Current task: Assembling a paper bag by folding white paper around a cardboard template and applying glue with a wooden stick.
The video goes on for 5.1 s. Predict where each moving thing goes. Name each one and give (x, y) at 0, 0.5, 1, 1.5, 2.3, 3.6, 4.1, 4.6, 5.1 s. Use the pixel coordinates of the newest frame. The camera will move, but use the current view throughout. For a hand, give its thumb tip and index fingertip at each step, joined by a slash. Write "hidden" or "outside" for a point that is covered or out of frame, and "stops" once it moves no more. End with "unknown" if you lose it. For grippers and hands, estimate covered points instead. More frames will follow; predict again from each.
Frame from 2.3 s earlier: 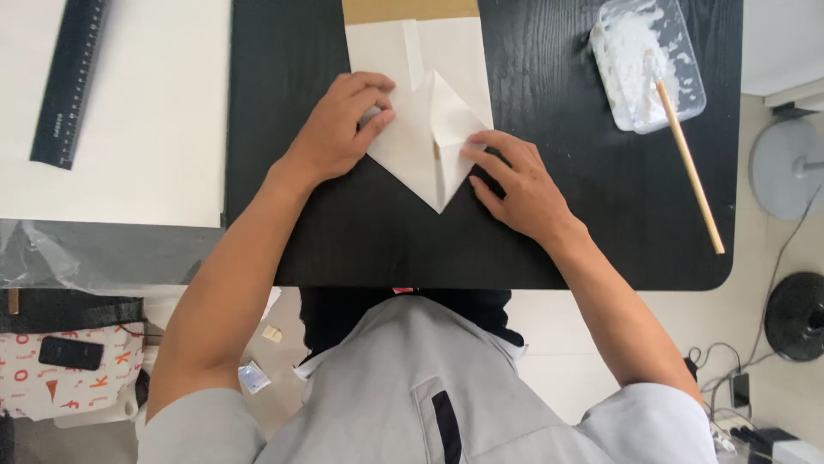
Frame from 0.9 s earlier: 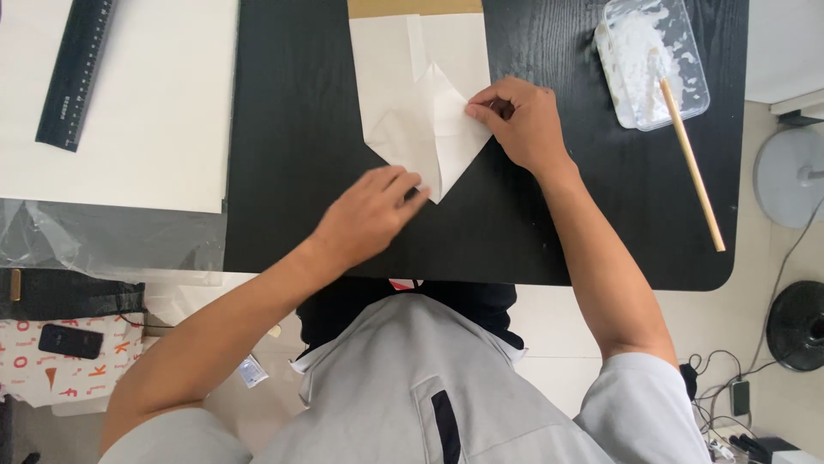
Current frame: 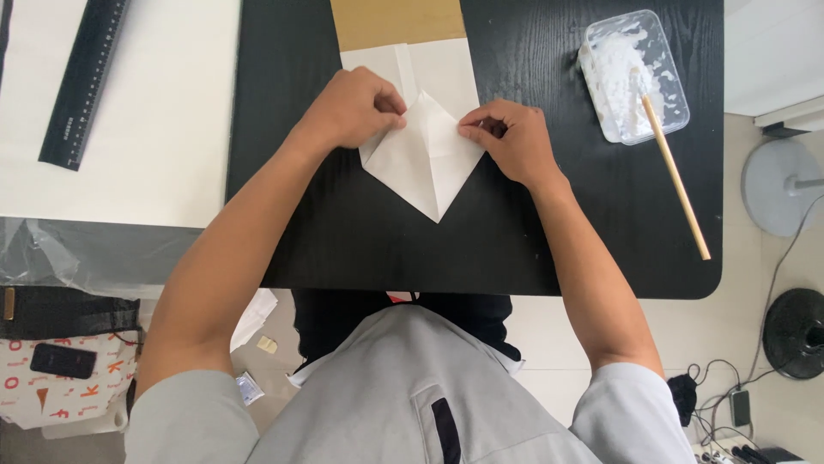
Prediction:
left hand: (400, 122)/(403, 117) (411, 104)/(420, 99) (413, 106)/(426, 104) (415, 107)/(413, 98) (424, 97)/(416, 102) (445, 143)/(426, 65) (426, 101)/(415, 85) (414, 94)/(408, 97) (406, 96)/(407, 93)
right hand: (462, 128)/(462, 126) (462, 123)/(456, 119) (446, 99)/(463, 99) (448, 85)/(448, 87) (466, 121)/(461, 113) (471, 110)/(458, 107) (470, 114)/(457, 107) (468, 115)/(457, 110) (464, 124)/(455, 113)

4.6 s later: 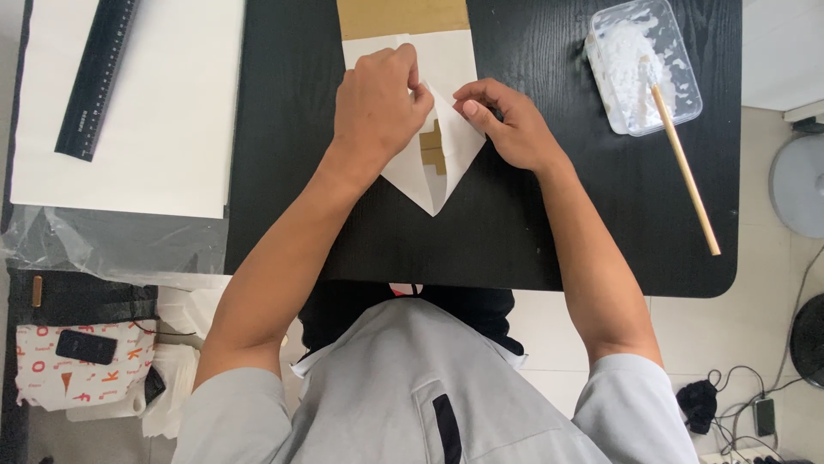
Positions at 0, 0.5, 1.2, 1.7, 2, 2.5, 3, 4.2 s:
left hand: (412, 85)/(406, 88) (402, 85)/(404, 83) (415, 83)/(421, 78) (420, 71)/(428, 72) (394, 120)/(400, 83) (379, 121)/(393, 123) (380, 136)/(380, 135) (379, 138)/(374, 124)
right hand: (465, 105)/(455, 101) (462, 114)/(453, 104) (457, 119)/(452, 109) (455, 120)/(451, 110) (455, 119)/(451, 102) (458, 115)/(450, 101) (484, 156)/(473, 137) (430, 101)/(431, 77)

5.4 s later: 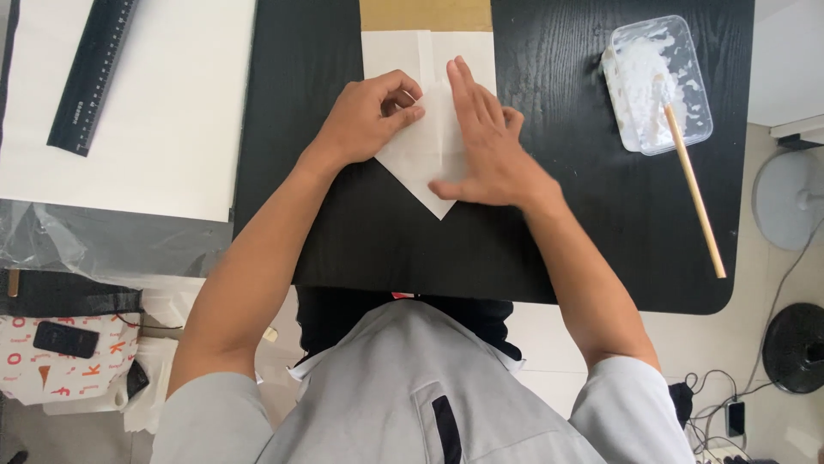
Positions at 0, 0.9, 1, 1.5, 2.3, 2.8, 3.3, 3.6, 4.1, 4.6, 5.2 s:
wooden glue brush: (691, 178) (691, 178) (691, 178) (691, 178) (691, 178) (691, 178) (691, 178) (691, 178) (691, 178) (691, 178) (712, 177)
left hand: (421, 110)/(418, 103) (424, 111)/(418, 109) (423, 110)/(417, 110) (421, 101)/(420, 106) (432, 92)/(435, 91) (409, 117)/(413, 102) (410, 112)/(419, 100) (411, 111)/(424, 110) (410, 126)/(408, 139) (403, 154)/(421, 157) (402, 136)/(416, 121)
right hand: (431, 189)/(449, 67) (470, 176)/(482, 182) (448, 189)/(469, 187) (451, 200)/(446, 197) (441, 76)/(441, 81) (476, 117)/(472, 103) (467, 109)/(466, 102) (474, 112)/(463, 109) (462, 136)/(460, 141) (471, 166)/(443, 165) (691, 194)/(736, 181)

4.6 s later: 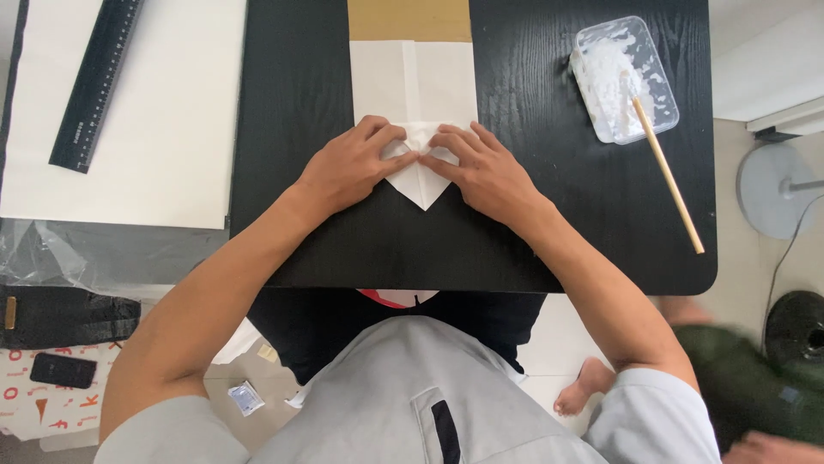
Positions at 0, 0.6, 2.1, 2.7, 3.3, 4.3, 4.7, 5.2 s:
wooden glue brush: (663, 164) (680, 157) (500, 191) (500, 184) (524, 189) (597, 100) (573, 75) (583, 69)
left hand: (388, 152)/(406, 156) (387, 136)/(399, 121) (388, 137)/(403, 107) (386, 138)/(401, 112) (386, 136)/(398, 112) (373, 146)/(388, 122) stops
right hand: (454, 161)/(427, 162) (663, 176)/(703, 160) (490, 185)/(478, 181) (491, 178)/(482, 169) (506, 175)/(492, 173) (589, 87)/(561, 111) (562, 69)/(538, 84) (568, 65)/(547, 77)

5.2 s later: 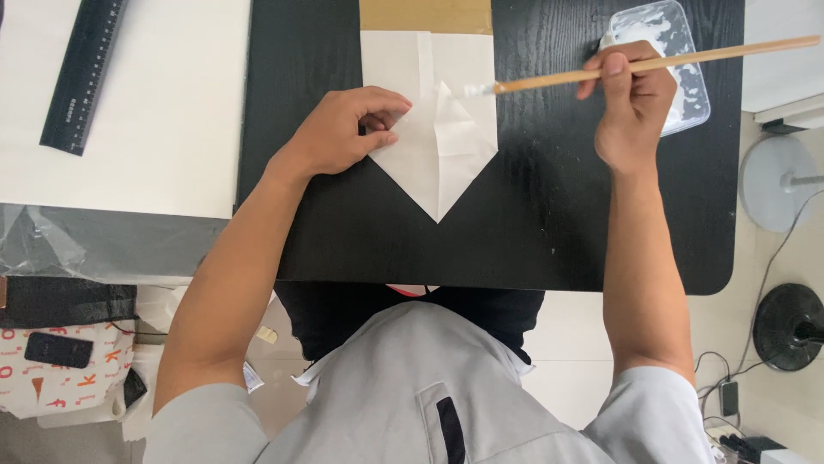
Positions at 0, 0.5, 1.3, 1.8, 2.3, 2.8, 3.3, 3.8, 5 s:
white paper bag on cardboard template: (429, 90) (431, 90) (431, 92) (431, 89) (435, 90) (432, 84) (433, 82) (430, 80) (434, 136)
wooden glue brush: (641, 66) (644, 76) (739, 133) (714, 140) stops
left hand: (393, 136)/(410, 111) (393, 137)/(410, 112) (397, 134)/(417, 115) (399, 142)/(421, 138) (404, 141)/(425, 147) (415, 155)/(433, 161) (412, 151)/(432, 156) (411, 151)/(431, 157) (429, 290)/(424, 234)
right hand: (617, 58)/(589, 68) (615, 66)/(592, 77) (711, 133)/(735, 111) unknown

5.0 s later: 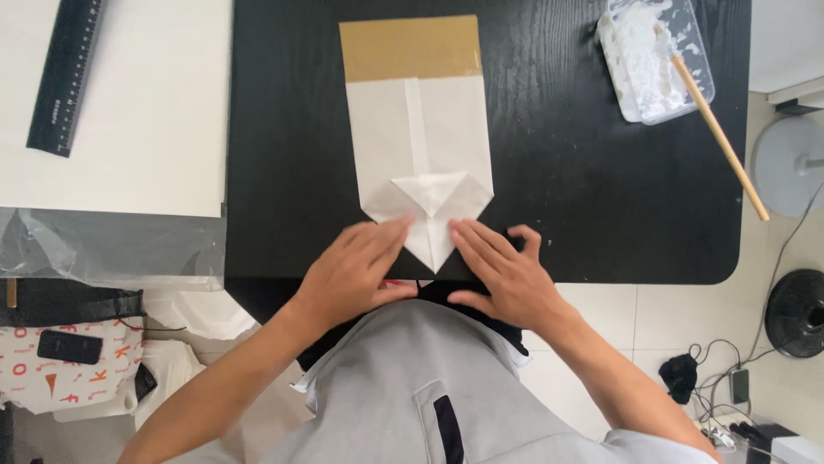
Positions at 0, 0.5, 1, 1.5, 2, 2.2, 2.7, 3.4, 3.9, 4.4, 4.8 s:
white paper bag on cardboard template: (418, 131) (432, 176) (416, 165) (399, 121) (417, 91) (421, 88) stops
wooden glue brush: (715, 125) (715, 125) (715, 125) (715, 125) (715, 125) (715, 125) (729, 100) (751, 58) (754, 57) (756, 66) (743, 108)
left hand: (418, 289)/(411, 232) (403, 288)/(406, 286) (409, 264)/(424, 258) (404, 215)/(426, 189) (411, 185)/(426, 156) (405, 190)/(405, 183) (406, 192)/(418, 192) (407, 181)/(445, 161) (396, 181)/(440, 164) (393, 207)/(426, 199) (396, 207)/(426, 197)
right hand: (444, 298)/(448, 233) (461, 278)/(460, 274) (458, 257)/(461, 254) (431, 244)/(426, 226) (539, 188)/(554, 163) (673, 160)/(730, 154) (771, 36)/(740, 48) (762, 52)/(746, 62) (772, 50)/(752, 60) (788, 63)/(755, 83) (802, 114)/(757, 123)

